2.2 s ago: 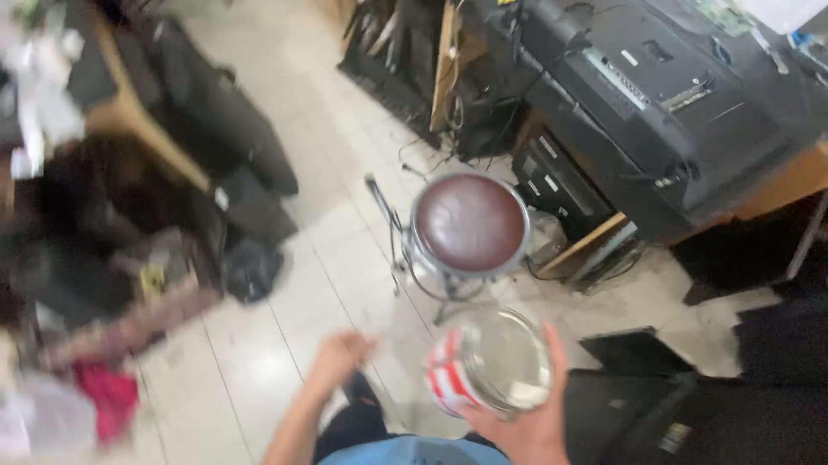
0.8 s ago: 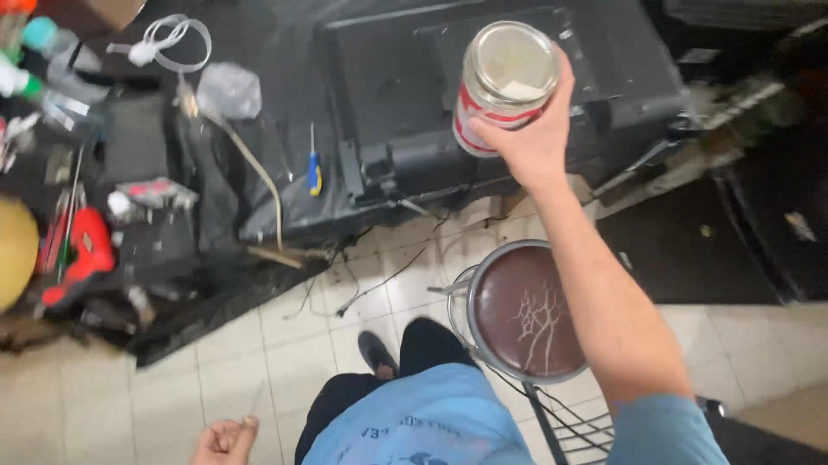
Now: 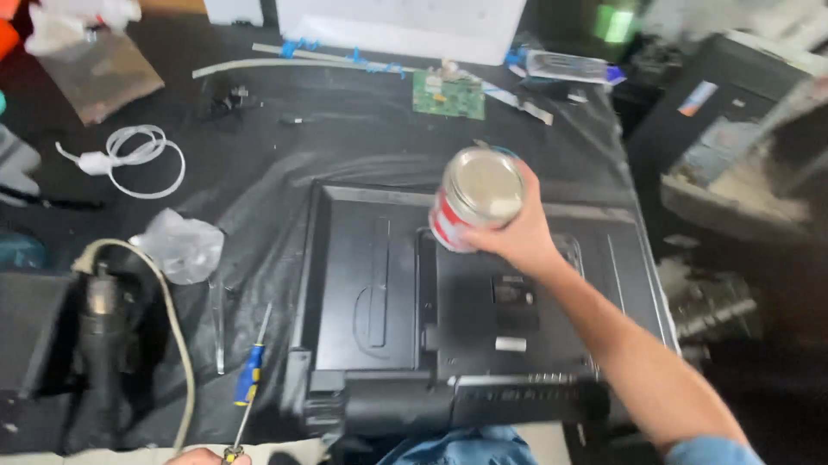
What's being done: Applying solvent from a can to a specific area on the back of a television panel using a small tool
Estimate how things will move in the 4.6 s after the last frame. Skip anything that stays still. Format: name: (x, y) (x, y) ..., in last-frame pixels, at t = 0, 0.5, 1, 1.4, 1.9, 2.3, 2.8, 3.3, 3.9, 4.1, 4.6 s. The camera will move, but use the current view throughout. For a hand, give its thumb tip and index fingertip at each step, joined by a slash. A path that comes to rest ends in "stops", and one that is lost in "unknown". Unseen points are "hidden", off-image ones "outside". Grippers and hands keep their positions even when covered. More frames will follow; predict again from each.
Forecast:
red and white metal can: (472, 203) (451, 147) (502, 286) (507, 314) (517, 334) (531, 335) stops
round metal can lid: (485, 183) (457, 124) (518, 267) (519, 301) (528, 322) (546, 317) (553, 312) (558, 308) (552, 306) stops
yellow and black screwdriver: hidden hidden outside outside (489, 415) (506, 358) (527, 347) (523, 335) (520, 372) (487, 382) (454, 371)
right hand: (455, 239)/(509, 165) (443, 167)/(475, 114) (511, 324)/(526, 236) (515, 361)/(533, 263) (548, 358)/(481, 300) (558, 345)/(508, 304) (565, 337)/(517, 288) (570, 330)/(521, 282) (566, 327)/(519, 279) (565, 326)/(521, 280) (562, 321)/(521, 270)

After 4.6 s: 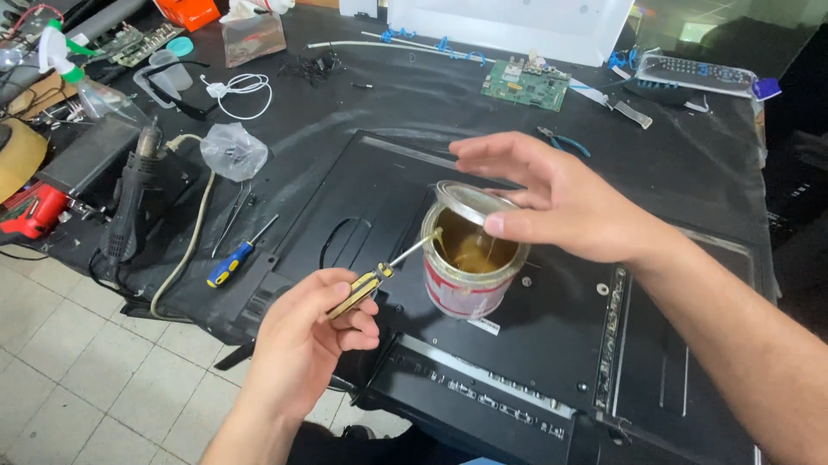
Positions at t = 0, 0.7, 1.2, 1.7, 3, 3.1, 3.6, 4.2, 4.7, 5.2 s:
round metal can lid: (476, 204) (475, 203) (477, 205) (475, 205) (449, 235) stops
yellow and black screwdriver: (369, 283) (364, 257) (380, 256) (282, 102) (504, 371) (536, 347) (490, 387) (620, 301) (612, 291) (605, 297)
left hand: (344, 287)/(364, 282) (354, 264)/(366, 276) (378, 238)/(343, 278) (330, 186)/(310, 216) (513, 381)/(509, 359) (543, 364)/(536, 347) (504, 392)/(490, 367) (615, 310)/(600, 307) (562, 325)/(591, 311) (559, 345)/(598, 303)
right hand: (487, 223)/(461, 157) (490, 221)/(467, 155) (490, 220)/(467, 154) (493, 220)/(472, 156) (633, 218)/(643, 177) (667, 224)/(673, 196) (679, 238)/(685, 217) (672, 241)/(675, 223) stops

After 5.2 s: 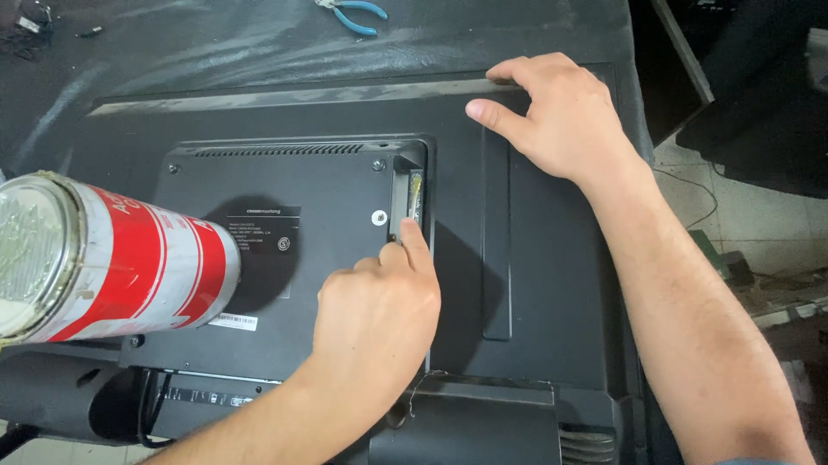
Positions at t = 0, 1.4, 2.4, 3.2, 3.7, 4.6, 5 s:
yellow and black screwdriver: (413, 213) (376, 290) (400, 272) (404, 320) (401, 346) (353, 366) (355, 377)
left hand: (373, 293)/(403, 225) (370, 315)/(378, 275) (406, 309)/(398, 258) (385, 375)/(388, 320) (378, 395)/(374, 372) (349, 393)/(347, 353) (343, 398)/(366, 366)
right hand: (476, 108)/(492, 76) (477, 107)/(492, 78) (480, 106)/(494, 75) (480, 107)/(493, 78) (479, 107)/(493, 78) (485, 99)/(497, 57) (512, 175)/(514, 130)

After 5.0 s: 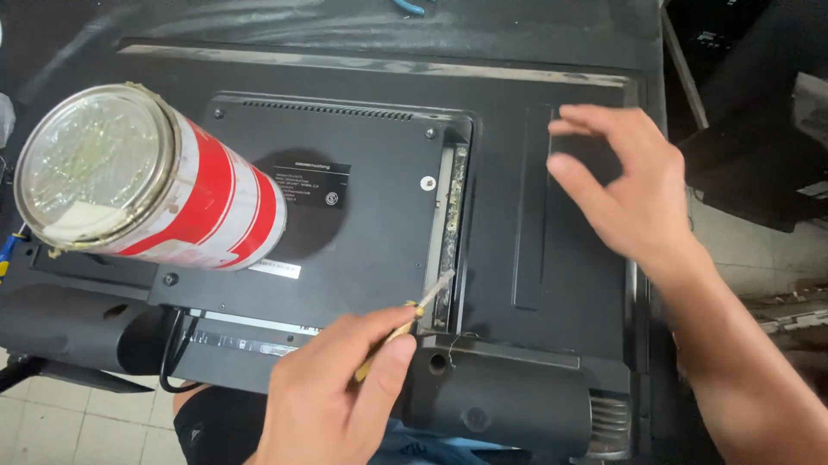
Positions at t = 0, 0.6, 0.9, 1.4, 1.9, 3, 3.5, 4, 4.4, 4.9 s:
yellow and black screwdriver: (404, 325) (203, 416) outside (211, 419) outside (440, 389) (564, 338) (565, 309) (537, 289) (518, 281)
left hand: (394, 343)/(411, 318) (198, 452)/(214, 396) outside/(160, 462) outside/(247, 440) outside (448, 454)/(426, 421) (609, 360)/(534, 329) (600, 325)/(554, 306) (555, 286)/(512, 290) (553, 286)/(522, 282)
right hand: (557, 157)/(565, 114) (661, 321)/(669, 274) (653, 201)/(664, 158) (590, 68)/(586, 68) (618, 153)/(639, 111) (560, 187)/(553, 147) (553, 200)/(530, 175) (555, 207)/(531, 168) (557, 209)/(527, 165) (561, 204)/(530, 155)

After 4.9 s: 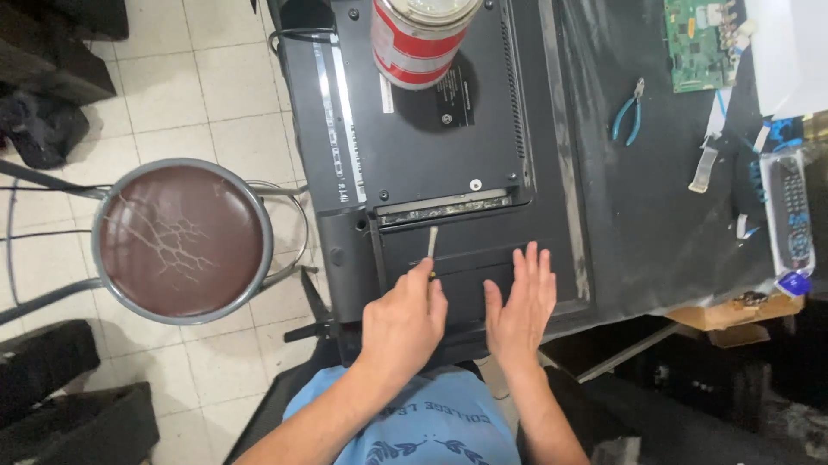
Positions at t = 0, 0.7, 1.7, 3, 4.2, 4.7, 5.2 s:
round metal can lid: (433, 8) (433, 8) (433, 8) (433, 8) (433, 8) outside outside
yellow and black screwdriver: (431, 262) (441, 273) (416, 248) (425, 259) (429, 266) (269, 42) outside
left hand: (434, 284)/(431, 265) (438, 285)/(440, 266) (428, 263)/(413, 245) (434, 263)/(420, 247) (439, 274)/(412, 267) (265, 30)/(259, 17) outside
right hand: (489, 281)/(519, 251) (492, 280)/(520, 250) (534, 299)/(542, 253) (548, 293)/(551, 252) (564, 219)/(585, 162) (418, 41)/outside (431, 19)/outside

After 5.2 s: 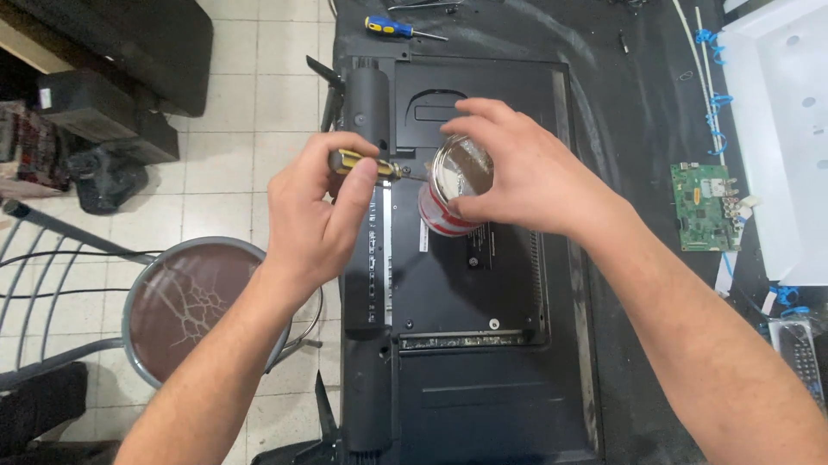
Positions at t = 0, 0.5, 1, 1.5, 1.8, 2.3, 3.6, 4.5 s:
round metal can lid: (462, 173) (491, 146) (489, 132) (494, 131) (502, 132) (500, 130) stops
yellow and black screwdriver: (373, 168) (430, 164) (412, 164) (394, 164) (408, 193) (415, 193) (382, 118) (422, 202)
left hand: (365, 156)/(374, 146) (439, 174)/(441, 157) (471, 190)/(448, 196) (379, 158)/(376, 151) (383, 197)/(389, 197) (428, 192)/(411, 211) (402, 139)/(354, 191) (441, 217)/(409, 211)
right hand: (460, 207)/(453, 133) (491, 162)/(483, 98) (506, 135)/(496, 77) (508, 130)/(496, 80) (515, 119)/(499, 80) (514, 118)/(496, 81) (509, 122)/(493, 85) (510, 123)/(494, 88)

